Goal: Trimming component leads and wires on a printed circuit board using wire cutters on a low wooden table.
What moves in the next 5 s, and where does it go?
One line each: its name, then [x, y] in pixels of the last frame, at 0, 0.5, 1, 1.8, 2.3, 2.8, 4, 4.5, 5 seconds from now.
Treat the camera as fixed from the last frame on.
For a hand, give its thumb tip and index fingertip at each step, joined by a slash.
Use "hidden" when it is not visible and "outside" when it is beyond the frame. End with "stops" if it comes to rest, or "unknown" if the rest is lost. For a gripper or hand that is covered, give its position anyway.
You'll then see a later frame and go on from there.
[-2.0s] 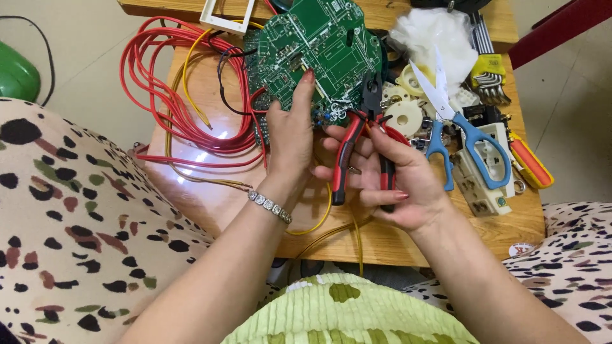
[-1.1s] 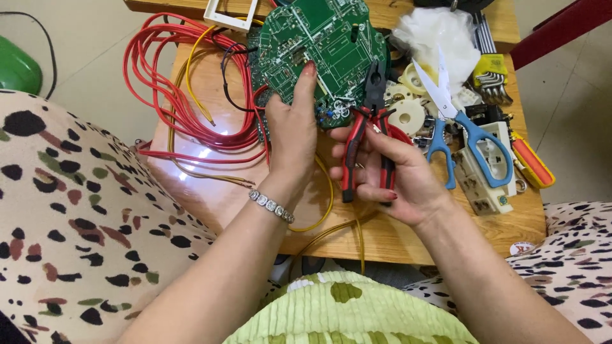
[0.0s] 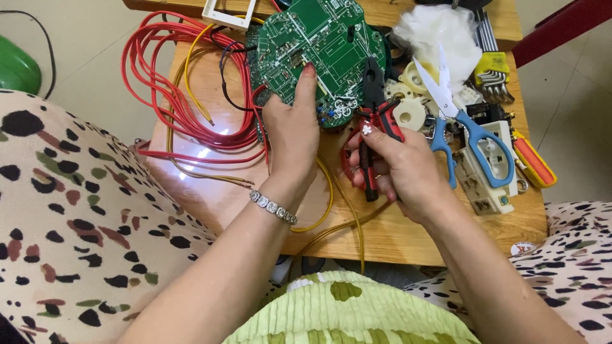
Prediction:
round green circuit board: [320, 57] [318, 62] [301, 59] [314, 56] [312, 49] [311, 54] [330, 48] [330, 51] [330, 54]
red and black wire cutter pliers: [378, 122] [378, 125] [388, 123] [370, 139] [358, 151] [357, 150] [359, 138] [358, 141] [359, 146]
left hand: [308, 72]/[314, 97] [301, 74]/[310, 79] [297, 70]/[298, 81] [252, 47]/[299, 55] [243, 29]/[286, 30] [245, 39]/[285, 41] [311, 63]/[315, 67] stops
right hand: [368, 127]/[358, 144] [385, 121]/[338, 129] [395, 121]/[347, 128] [373, 145]/[331, 153] [365, 148]/[318, 164] [358, 148]/[330, 165] [366, 131]/[325, 141] [357, 134]/[333, 151] [355, 143]/[338, 160]

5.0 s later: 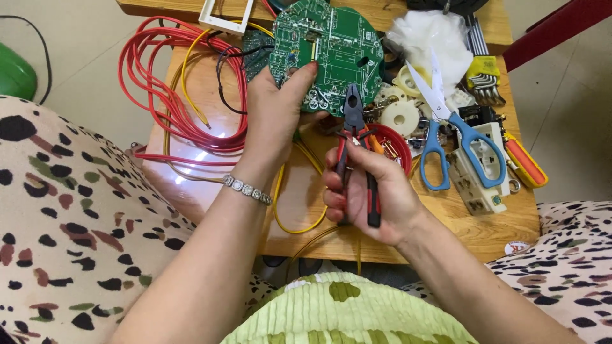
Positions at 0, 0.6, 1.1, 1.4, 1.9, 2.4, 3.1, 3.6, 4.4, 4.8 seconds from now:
round green circuit board: [326, 57] [334, 58] [325, 58] [338, 55] [336, 56] [336, 54] [322, 67] [335, 63] [313, 60] [327, 60]
red and black wire cutter pliers: [356, 148] [365, 138] [360, 137] [363, 140] [361, 147] [360, 145] [350, 150] [388, 133] [379, 130] [384, 127]
left hand: [310, 67]/[310, 73] [281, 69]/[312, 71] [276, 74]/[298, 65] [283, 65]/[303, 60] [283, 65]/[305, 64] [279, 57]/[304, 61] [266, 69]/[289, 86] [287, 75]/[309, 76] [315, 84]/[302, 83] [327, 88]/[299, 83]
right hand: [352, 145]/[335, 162] [371, 130]/[321, 131] [372, 130]/[326, 126] [378, 126]/[326, 129] [365, 134]/[333, 153] [350, 141]/[338, 161] [350, 149]/[317, 148] [405, 119]/[346, 126] [383, 121]/[342, 130] [390, 117]/[350, 125]

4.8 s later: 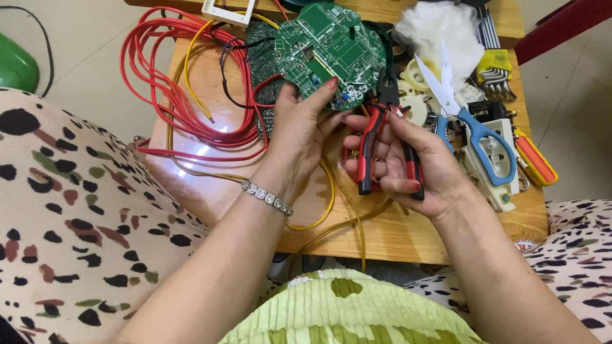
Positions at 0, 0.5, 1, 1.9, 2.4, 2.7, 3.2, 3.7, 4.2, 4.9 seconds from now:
round green circuit board: [330, 55] [334, 61] [335, 54] [336, 60] [331, 57] [347, 53] [349, 57] [345, 74] [340, 60] [338, 60]
red and black wire cutter pliers: [388, 124] [393, 123] [402, 126] [425, 119] [384, 131] [385, 130] [391, 134] [400, 131] [382, 132] [376, 137]
left hand: [331, 84]/[302, 79] [341, 99]/[342, 90] [336, 94]/[333, 92] [337, 95]/[342, 81] [337, 98]/[338, 103] [345, 106]/[349, 102] [345, 108]/[345, 88] [346, 110]/[349, 106] [340, 101]/[333, 109] [343, 107]/[335, 117]
right hand: [394, 114]/[353, 122] [406, 105]/[361, 106] [405, 114]/[370, 132] [437, 90]/[414, 92] [383, 130]/[357, 131] [384, 128]/[360, 131] [394, 117]/[371, 125] [408, 109]/[385, 109] [381, 127]/[353, 128] [373, 135]/[348, 133]

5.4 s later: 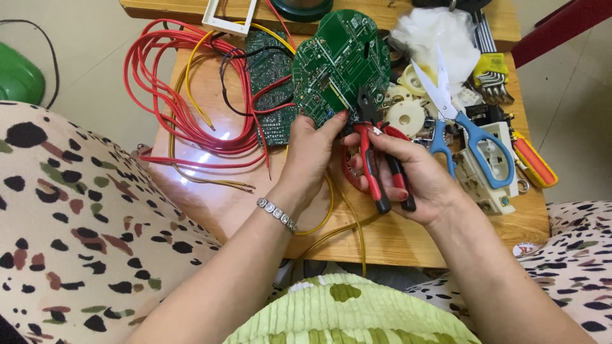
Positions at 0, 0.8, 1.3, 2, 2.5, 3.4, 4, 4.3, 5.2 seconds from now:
round green circuit board: [341, 70] [347, 81] [333, 81] [347, 104] [340, 123] [326, 96] [321, 108] [319, 111] [328, 99]
red and black wire cutter pliers: [377, 143] [379, 147] [394, 133] [421, 125] [422, 124] [383, 153] [367, 163] [366, 168] [384, 150]
left hand: [338, 113]/[335, 117] [347, 106]/[338, 120] [348, 97]/[327, 107] [340, 111]/[335, 98] [301, 55]/[318, 94] [291, 74]/[298, 83] [272, 71]/[286, 80] [275, 66]/[291, 71] [273, 68]/[293, 67]
right hand: [379, 130]/[358, 139] [380, 136]/[361, 145] [386, 130]/[370, 130] [408, 141]/[410, 132] [409, 131]/[404, 123] [373, 164]/[369, 154] [366, 166]/[358, 167] [365, 171]/[361, 173] [391, 125]/[367, 127]

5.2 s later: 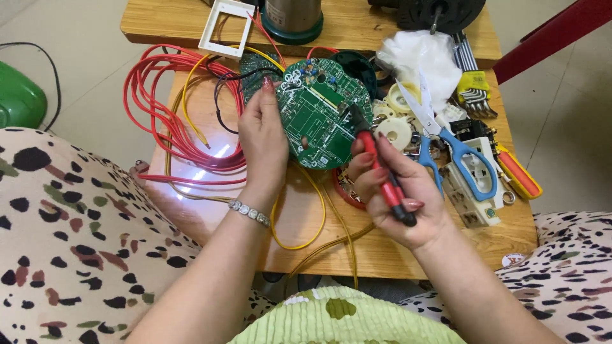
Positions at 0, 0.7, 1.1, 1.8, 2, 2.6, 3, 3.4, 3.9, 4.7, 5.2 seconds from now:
round green circuit board: [322, 114] [313, 112] [320, 112] [318, 109] [316, 110] [315, 109] [307, 113] [311, 124] [313, 119] [330, 146] [326, 147]
red and black wire cutter pliers: [378, 162] [382, 161] [390, 156] [388, 158] [386, 159] [377, 160] [378, 161] [395, 159] [397, 137] [374, 147] [378, 149]
left hand: [268, 86]/[288, 84] [289, 87]/[282, 85] [295, 90]/[289, 82] [291, 90]/[287, 80] [290, 89]/[287, 80] [283, 88]/[281, 81] [270, 89]/[266, 82] [269, 89]/[280, 90] [286, 91]/[282, 91] [320, 111]/[318, 102] [298, 99]/[316, 99]
right hand: [383, 138]/[360, 140] [377, 158]/[359, 158] [395, 146]/[367, 146] [390, 143]/[364, 141] [390, 143]/[367, 144] [375, 149]/[358, 154] [373, 162]/[369, 166] [383, 170]/[386, 174] [386, 155]/[381, 134] [380, 151]/[356, 157] [380, 152]/[355, 152]

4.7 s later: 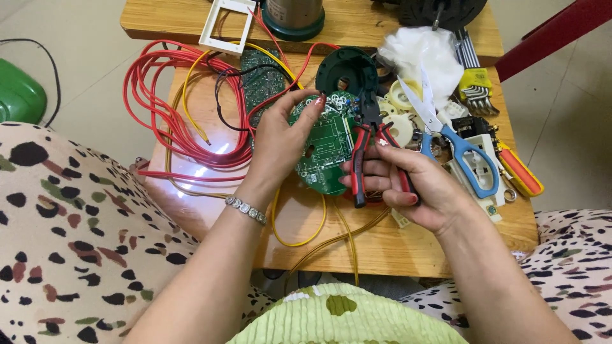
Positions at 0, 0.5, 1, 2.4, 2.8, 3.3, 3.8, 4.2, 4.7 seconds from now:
round green circuit board: [330, 142] [326, 143] [312, 99] [258, 74] [249, 60] [226, 42] [238, 49] [249, 51] [249, 51]
red and black wire cutter pliers: [375, 143] [378, 145] [417, 135] [417, 133] [417, 131] [419, 135] [416, 137] [414, 137] [421, 138]
left hand: [320, 106]/[318, 98] [298, 94]/[316, 95] [257, 85]/[266, 83] [237, 78]/[197, 68] [227, 81]/[212, 74] [215, 68]/[196, 84] [252, 89]/[211, 76] [274, 111]/[248, 84] [285, 162]/[281, 140]
right hand: [381, 147]/[356, 153] [380, 148]/[355, 149] [403, 140]/[399, 146] [406, 141]/[403, 138] [408, 140]/[406, 136] [409, 144]/[405, 143] [407, 144]/[403, 143] [407, 145]/[403, 142] [414, 146]/[409, 143]

